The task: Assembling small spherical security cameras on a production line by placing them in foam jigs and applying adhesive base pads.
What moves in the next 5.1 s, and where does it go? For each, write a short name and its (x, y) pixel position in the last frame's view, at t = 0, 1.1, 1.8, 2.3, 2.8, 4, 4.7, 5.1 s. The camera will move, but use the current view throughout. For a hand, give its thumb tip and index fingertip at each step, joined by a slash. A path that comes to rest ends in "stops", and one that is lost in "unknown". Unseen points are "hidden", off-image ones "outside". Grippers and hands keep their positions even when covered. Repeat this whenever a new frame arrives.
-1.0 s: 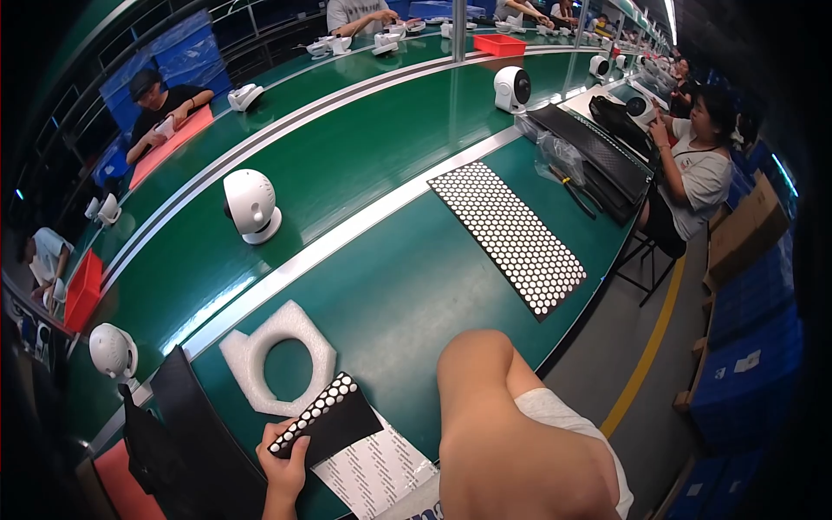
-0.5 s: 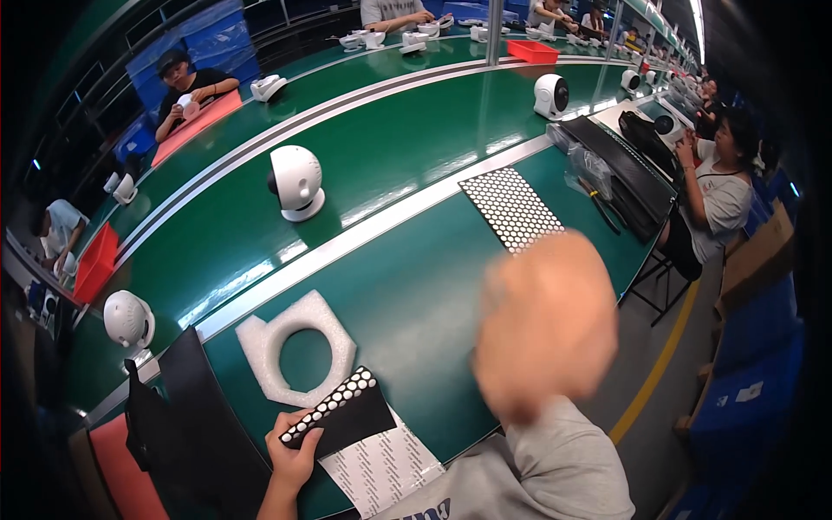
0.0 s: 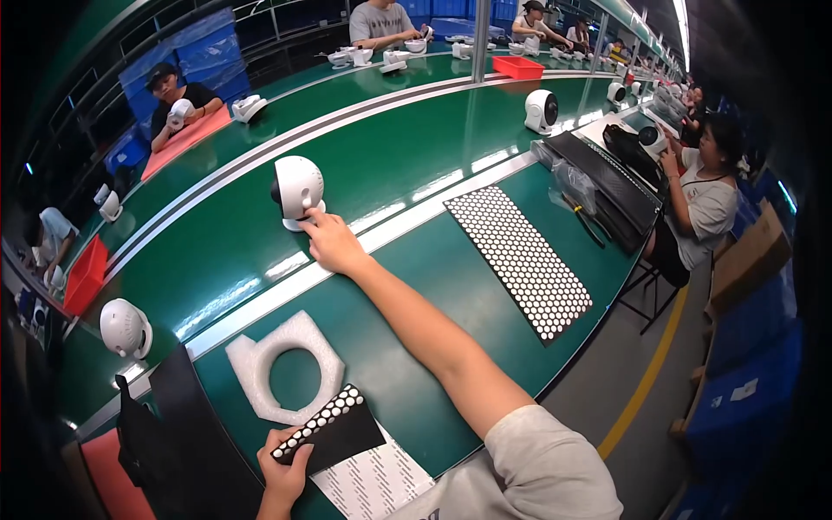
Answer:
right hand: (315, 243)/(308, 230) (332, 230)/(342, 206) (336, 222)/(340, 211) (336, 218)/(335, 216) (341, 217)/(334, 217) (338, 219)/(332, 223) (304, 252)/(299, 241) (271, 291)/(266, 266)

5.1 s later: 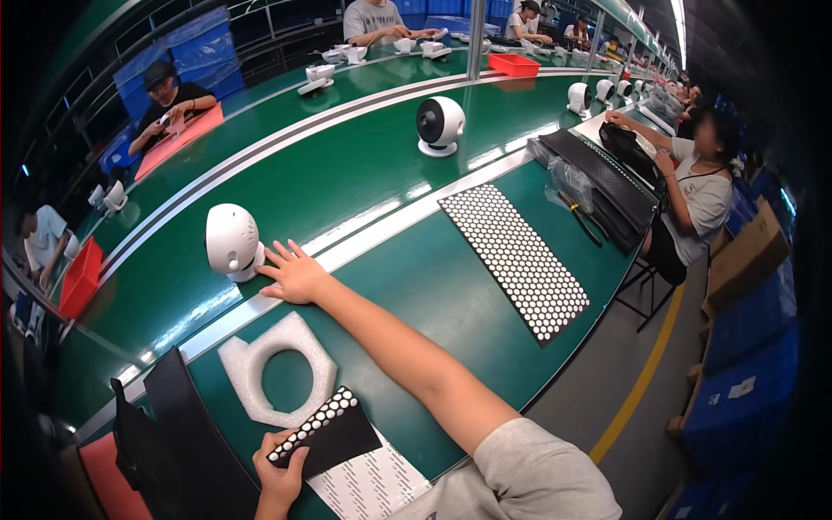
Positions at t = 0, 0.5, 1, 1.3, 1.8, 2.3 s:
white spherical security camera: (234, 242) (259, 225) (268, 220) (281, 201) (277, 238) (252, 377)
small black sheet of white adhesive pads: (328, 430) (334, 427) (330, 428) (329, 431) (331, 451) (295, 462)
left hand: (305, 448)/(293, 444) (308, 447)/(296, 441) (304, 443)/(296, 436) (302, 446)/(294, 438) (311, 470)/(296, 467) (277, 467)/(258, 447)
right hand: (263, 293)/(258, 268) (270, 287)/(271, 261) (264, 282)/(274, 243) (285, 249)/(290, 233) (303, 204)/(293, 220) (273, 337)/(274, 314)

